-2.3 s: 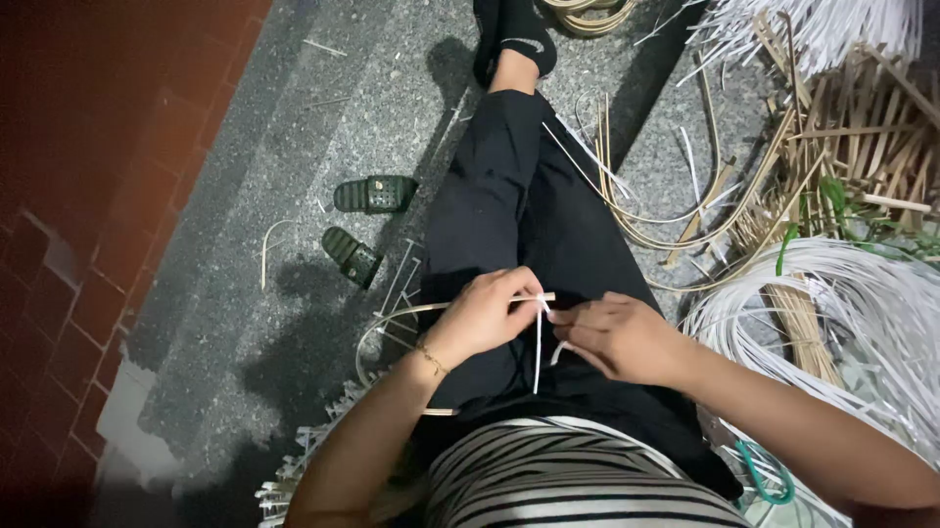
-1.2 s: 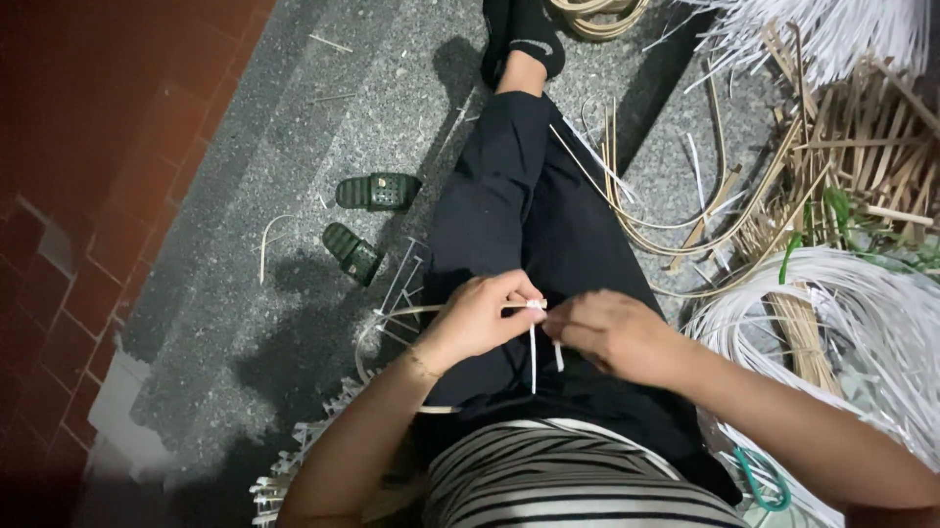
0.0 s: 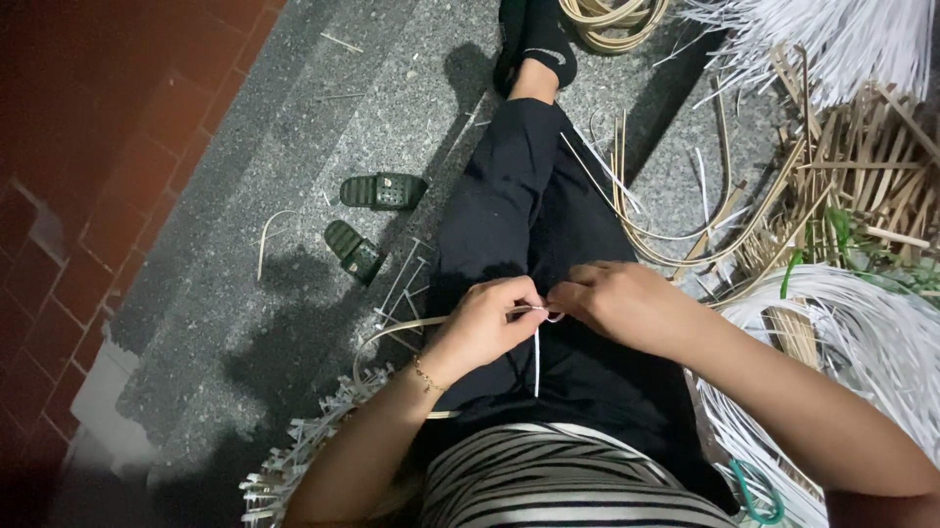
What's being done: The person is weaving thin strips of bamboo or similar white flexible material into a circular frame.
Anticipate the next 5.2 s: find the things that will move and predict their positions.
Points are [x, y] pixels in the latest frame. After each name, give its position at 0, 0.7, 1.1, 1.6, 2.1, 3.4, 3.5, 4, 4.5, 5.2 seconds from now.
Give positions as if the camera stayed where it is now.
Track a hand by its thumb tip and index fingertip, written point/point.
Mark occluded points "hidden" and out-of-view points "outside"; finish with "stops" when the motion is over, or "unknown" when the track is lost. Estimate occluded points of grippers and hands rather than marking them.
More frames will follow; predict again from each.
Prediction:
U-shaped bamboo frame with white-wrapped crossbar: [419, 324] [419, 328] [435, 332] [431, 334] [445, 351] [561, 188] [589, 208] [670, 304] [666, 292] [670, 262]
teal-handled scissors: [755, 490] [755, 490] [755, 490] [755, 490] hidden outside [892, 499] [707, 424] [715, 408] [716, 417]
left hand: [543, 314]/[535, 308] [526, 304]/[525, 292] [510, 280]/[517, 275] [501, 282]/[507, 279] [495, 290]/[500, 288] [615, 302]/[609, 291] [616, 287]/[615, 274] [601, 233]/[619, 201] [599, 237]/[615, 210] [647, 265]/[633, 253]
right hand: [566, 313]/[557, 298] [550, 301]/[534, 286] [512, 315]/[532, 301] [515, 348]/[519, 334] [498, 351]/[491, 340] outside [847, 508]/[887, 472] [684, 436]/[657, 406] [688, 409]/[673, 385] [658, 404]/[688, 356]

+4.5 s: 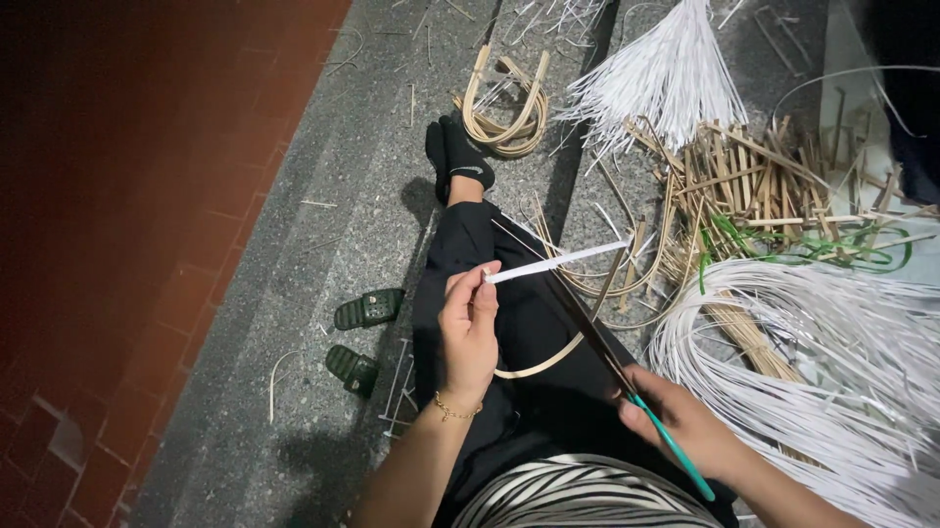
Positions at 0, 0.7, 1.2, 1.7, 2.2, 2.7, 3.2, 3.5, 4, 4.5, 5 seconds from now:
U-shaped bamboo frame with white-wrapped crossbar: [551, 311] [546, 290] [507, 309] [529, 350] [475, 320] [416, 432] hidden hidden hidden hidden hidden
teal-handled scissors: [629, 393] [614, 388] [785, 460] hidden hidden hidden hidden [728, 448] stops
long curved bamboo strip: hidden hidden hidden [602, 296] [547, 275] [607, 289] [453, 468] [418, 404] [546, 440] [546, 437] [546, 452]
left hand: [490, 285]/[497, 266] [532, 296]/[520, 291] [411, 253]/[425, 237] [425, 302]/[440, 285] [430, 353]/[420, 334] [423, 431]/[391, 439] [401, 333]/[402, 322] [422, 322]/[428, 301] [451, 336]/[454, 327] [457, 337]/[454, 329] [453, 355]/[451, 346]
right hand: [620, 410]/[611, 400] [584, 404]/[597, 361] [752, 440]/[751, 421] [594, 304]/[577, 342] [559, 274]/[552, 283] [613, 292]/[610, 288] [477, 463]/[469, 446] [622, 308]/[619, 311] [718, 215]/[717, 212] [703, 205]/[712, 205] [735, 169]/[736, 166]

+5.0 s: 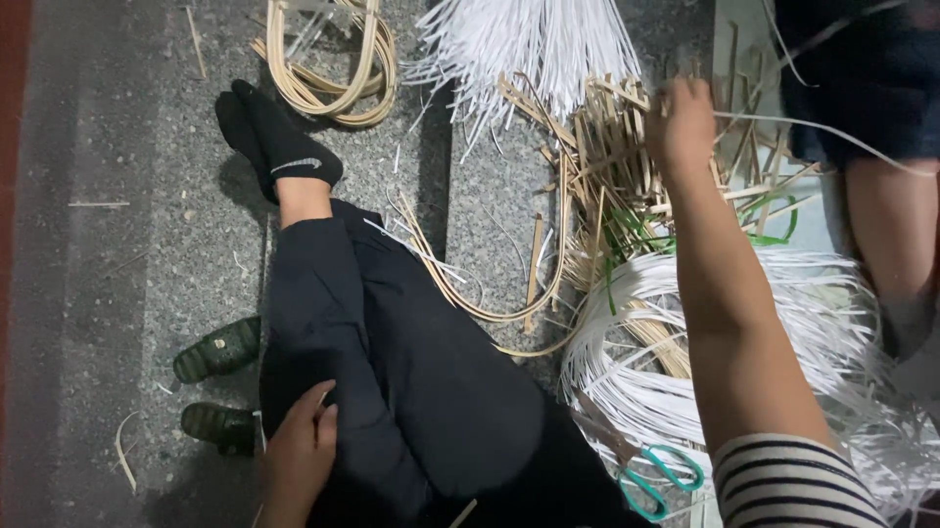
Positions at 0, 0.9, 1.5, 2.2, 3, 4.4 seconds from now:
long curved bamboo strip: [463, 513] [449, 514] outside outside outside outside
short bamboo stick with bent ends: hidden [618, 102] [422, 337] [451, 451] [433, 489] [437, 485]
left hand: [332, 409]/[330, 386] [290, 391]/[301, 370] [394, 494]/[370, 453] [371, 462]/[373, 438] [401, 462]/[405, 445] [412, 435]/[404, 431]
right hand: [658, 99]/[660, 94] [626, 121]/[634, 106] [430, 290]/[398, 302] [440, 444]/[428, 436] [423, 470]/[423, 459] [649, 308]/[615, 280]

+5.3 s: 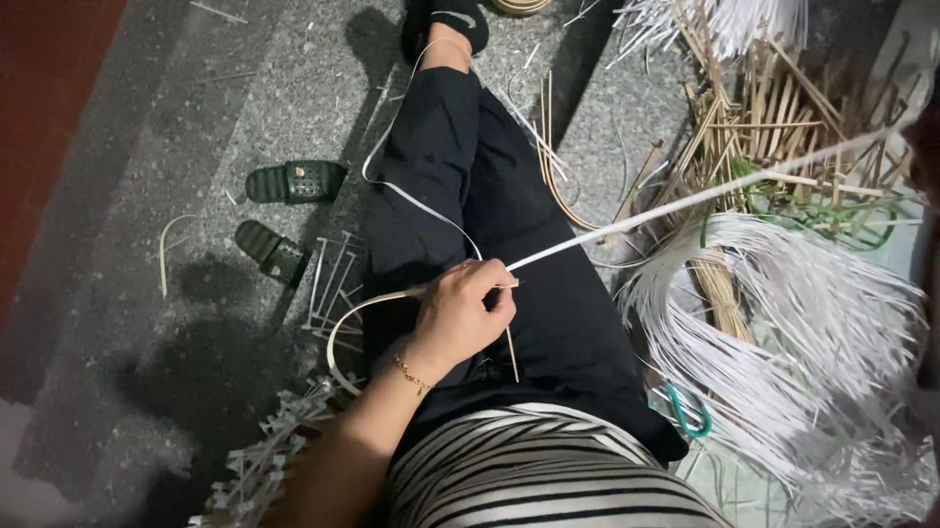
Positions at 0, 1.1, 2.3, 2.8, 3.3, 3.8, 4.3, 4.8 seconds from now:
long curved bamboo strip: [331, 345] [339, 349] [337, 363] [335, 367] [344, 365] stops
long white binding strip: [587, 238] [454, 250] [470, 302] [469, 307] [454, 213] [398, 279] [465, 222] [461, 209]
left hand: [507, 288]/[506, 283] [522, 297]/[524, 288] [520, 287]/[513, 277] [519, 289]/[513, 280] [525, 298]/[525, 290] [516, 289]/[516, 282] [519, 290]/[508, 289] [526, 295]/[513, 292]

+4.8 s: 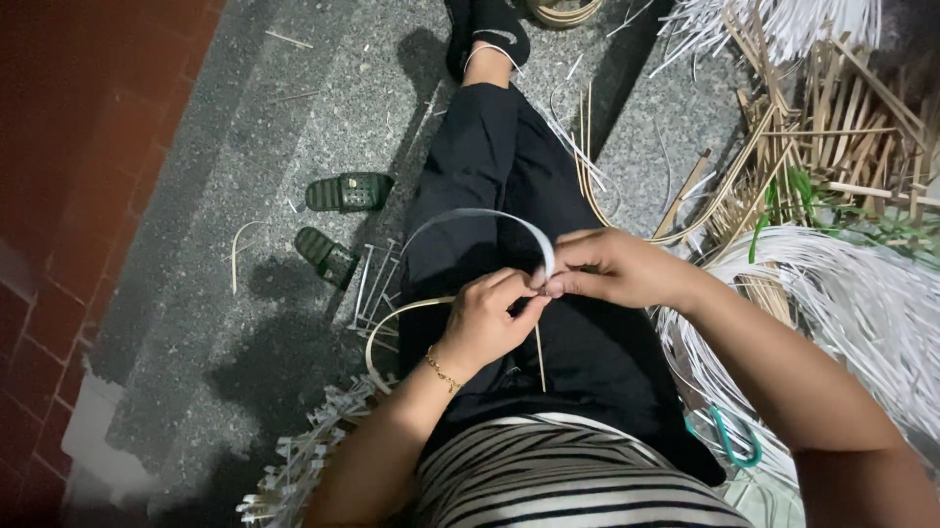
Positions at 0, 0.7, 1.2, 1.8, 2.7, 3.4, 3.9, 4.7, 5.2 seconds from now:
long curved bamboo strip: [369, 349] [362, 356] [367, 349] [360, 365] [369, 364] [369, 358] [371, 352] [357, 368] [372, 366]
long white binding strip: [485, 213] [453, 214] [512, 324] [515, 329] [500, 323] [482, 328] [582, 261] [624, 238] [596, 242]
left hand: [546, 298]/[534, 294] [539, 294]/[537, 290] [533, 286]/[537, 280] [532, 295]/[539, 288] [514, 290]/[520, 280] [516, 291]/[525, 285] [525, 275]/[519, 276] [530, 290]/[513, 281] [521, 288]/[520, 279]
right hand: [554, 294]/[533, 284] [547, 284]/[557, 275] [552, 341]/[561, 337] [554, 337]/[563, 335] [528, 304]/[527, 285] [533, 302]/[527, 295] [688, 285]/[677, 258] [564, 267]/[567, 291] [529, 336]/[527, 322]

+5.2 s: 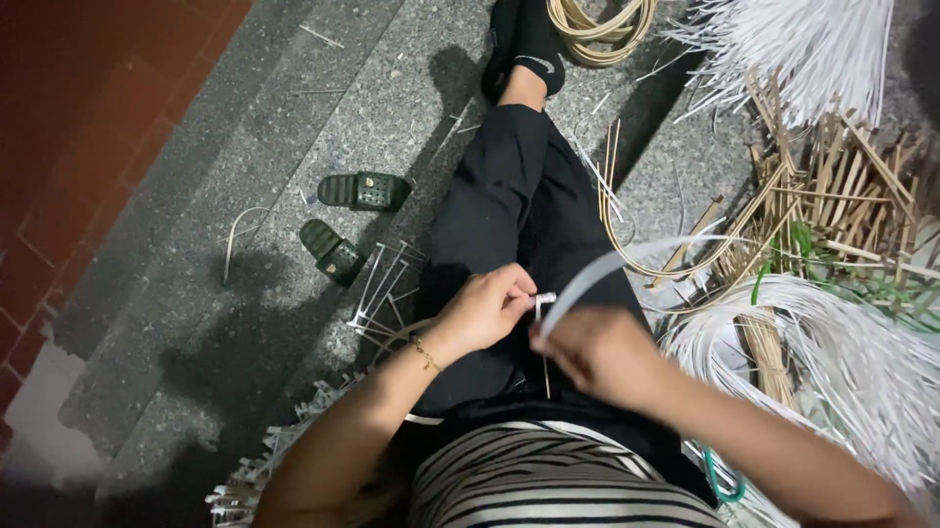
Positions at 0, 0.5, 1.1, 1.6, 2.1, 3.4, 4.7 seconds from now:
long curved bamboo strip: [376, 364] [377, 352] [380, 351] [356, 392] [363, 402] [391, 404] [364, 406]
short bamboo stick with bent ends: [543, 352] [537, 344] [547, 349] [506, 297] [537, 308] [569, 356] [549, 316]
long white binding strip: [609, 261] [622, 335] [574, 357] [593, 245] [623, 317] [590, 323] [528, 332]
left hand: [530, 300]/[530, 292] [525, 303]/[523, 294] [535, 298]/[536, 294] [477, 254]/[474, 253] [487, 280]/[495, 276] [489, 332]/[479, 324] [489, 312]/[482, 310]
right hand: [540, 344]/[539, 331] [552, 399]/[536, 372] [576, 265]/[565, 272] [746, 317]/[730, 317] [515, 330]/[515, 340] [506, 308]/[511, 320] [559, 354]/[543, 353]

